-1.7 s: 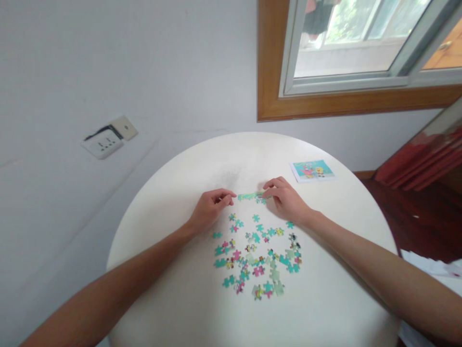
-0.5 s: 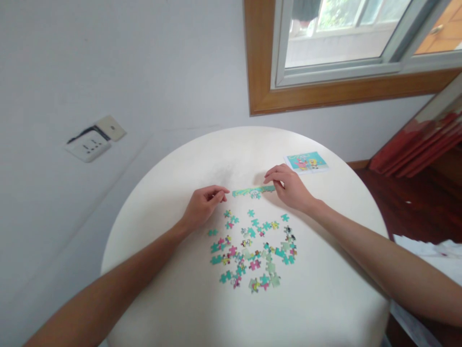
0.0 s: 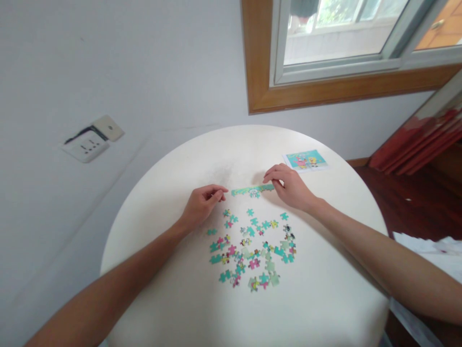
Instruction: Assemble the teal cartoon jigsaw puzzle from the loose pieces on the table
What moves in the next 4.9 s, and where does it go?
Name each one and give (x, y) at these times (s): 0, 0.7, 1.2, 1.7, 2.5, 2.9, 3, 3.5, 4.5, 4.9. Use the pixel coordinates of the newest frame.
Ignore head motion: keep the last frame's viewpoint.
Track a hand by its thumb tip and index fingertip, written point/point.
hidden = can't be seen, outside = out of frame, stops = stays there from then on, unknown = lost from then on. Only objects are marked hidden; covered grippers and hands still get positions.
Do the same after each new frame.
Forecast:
teal and yellow puzzle piece: (249, 255) (249, 255) (249, 255) (249, 255) (249, 255) (249, 255) (249, 255) (249, 255) (252, 255) (255, 236)
left hand: (223, 191)/(228, 192) (228, 197)/(231, 196) (233, 207)/(234, 209) (231, 208)/(231, 210) (227, 212)/(229, 207) (228, 205)/(231, 201) (227, 201)/(231, 200) stops
right hand: (276, 181)/(264, 187) (273, 186)/(262, 191) (272, 188)/(261, 193) (271, 188)/(260, 194) (272, 188)/(261, 194) (271, 189)/(261, 193) (270, 189)/(261, 193) (251, 227)/(245, 230) (256, 256)/(264, 257) (258, 236)/(257, 242)

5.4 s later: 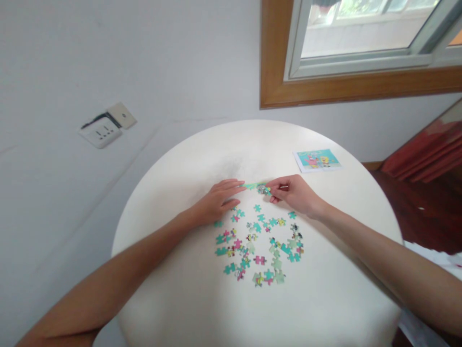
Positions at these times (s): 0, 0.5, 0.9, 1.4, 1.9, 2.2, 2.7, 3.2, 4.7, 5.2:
right hand: (269, 191)/(262, 189) (274, 189)/(270, 193) (271, 194)/(267, 197) stops

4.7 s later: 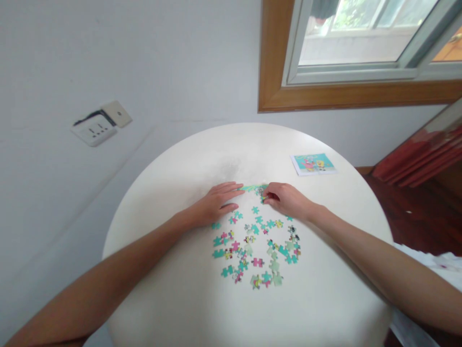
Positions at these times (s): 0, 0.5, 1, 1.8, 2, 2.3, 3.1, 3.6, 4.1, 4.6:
teal and yellow puzzle piece: (263, 198) (262, 197) (265, 197) (267, 199) (267, 200) (267, 200) (267, 200) (269, 204) (275, 211) (277, 220)
right hand: (266, 200)/(264, 201) (265, 201)/(263, 200) (268, 200)/(267, 199) (269, 202)/(268, 201) (270, 202)/(268, 201) (272, 200)/(270, 201) (268, 205)/(270, 203) (274, 206)/(276, 207) (281, 213)/(282, 215) (273, 215)/(271, 221)

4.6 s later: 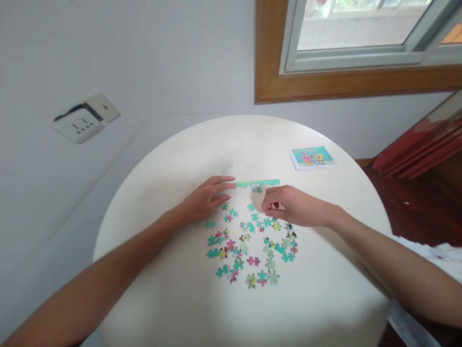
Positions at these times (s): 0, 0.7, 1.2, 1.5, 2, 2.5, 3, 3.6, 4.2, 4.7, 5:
pink and white puzzle piece: (233, 276) (233, 276) (233, 276) (233, 276) (233, 276) (231, 281) (266, 199) (269, 204) stops
right hand: (269, 213)/(267, 219) (255, 266)/(258, 272) (242, 268)/(244, 270) (234, 285)/(237, 280) (233, 289)/(238, 278) (234, 287)/(236, 291) (269, 198)/(267, 202) (274, 195)/(270, 199) (265, 209)/(262, 214) (262, 230)/(258, 229) (260, 225)/(263, 227)

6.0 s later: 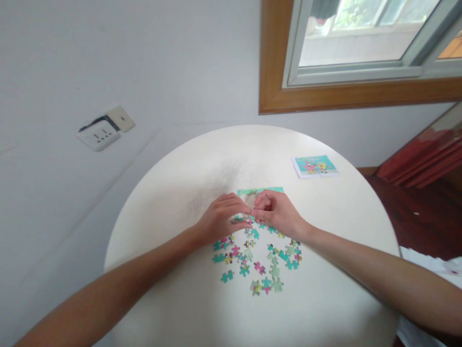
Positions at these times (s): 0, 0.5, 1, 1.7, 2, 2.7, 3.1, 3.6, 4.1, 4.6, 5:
pink and white puzzle piece: (273, 211) (273, 211) (273, 211) (273, 211) (273, 211) (273, 211) (273, 211) (273, 211) (273, 211) (271, 210) (255, 200)
teal puzzle piece with a pink tip: (252, 217) (253, 214) (249, 203) (255, 194) stops
left hand: (252, 226)/(251, 216) (251, 220)/(250, 215) (247, 206)/(248, 202) (252, 198)/(253, 196) (251, 199)/(252, 194) (244, 195)/(255, 198) (241, 196)/(258, 198) (241, 194)/(258, 195) (235, 188)/(250, 190) (241, 197)/(256, 199) (241, 197)/(257, 200)
right hand: (247, 215)/(257, 207) (250, 214)/(257, 212) (263, 189)/(268, 194) (270, 184)/(272, 191) (270, 185)/(271, 191) (267, 187)/(272, 194) (269, 186)/(272, 192) (270, 185)/(272, 191) (275, 214)/(275, 214) (276, 211)/(273, 212) (262, 201)/(257, 204)

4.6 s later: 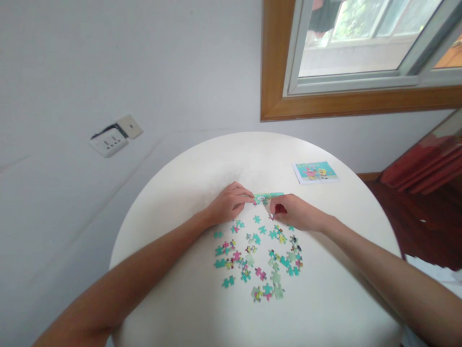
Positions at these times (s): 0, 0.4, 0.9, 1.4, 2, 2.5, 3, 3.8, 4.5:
pink and white puzzle piece: (272, 215) (257, 205) stops
left hand: (243, 202)/(257, 204) (243, 203)/(258, 205) (244, 204)/(258, 205) (240, 203)/(257, 207) (234, 188)/(246, 186) (233, 197)/(239, 196) (232, 214)/(232, 217) (235, 232)/(235, 229) (223, 247)/(227, 249)
right hand: (278, 216)/(274, 218) (264, 206)/(259, 209) (263, 206)/(256, 209) (276, 191)/(268, 192) (278, 187)/(270, 187) (283, 181)/(276, 180) stops

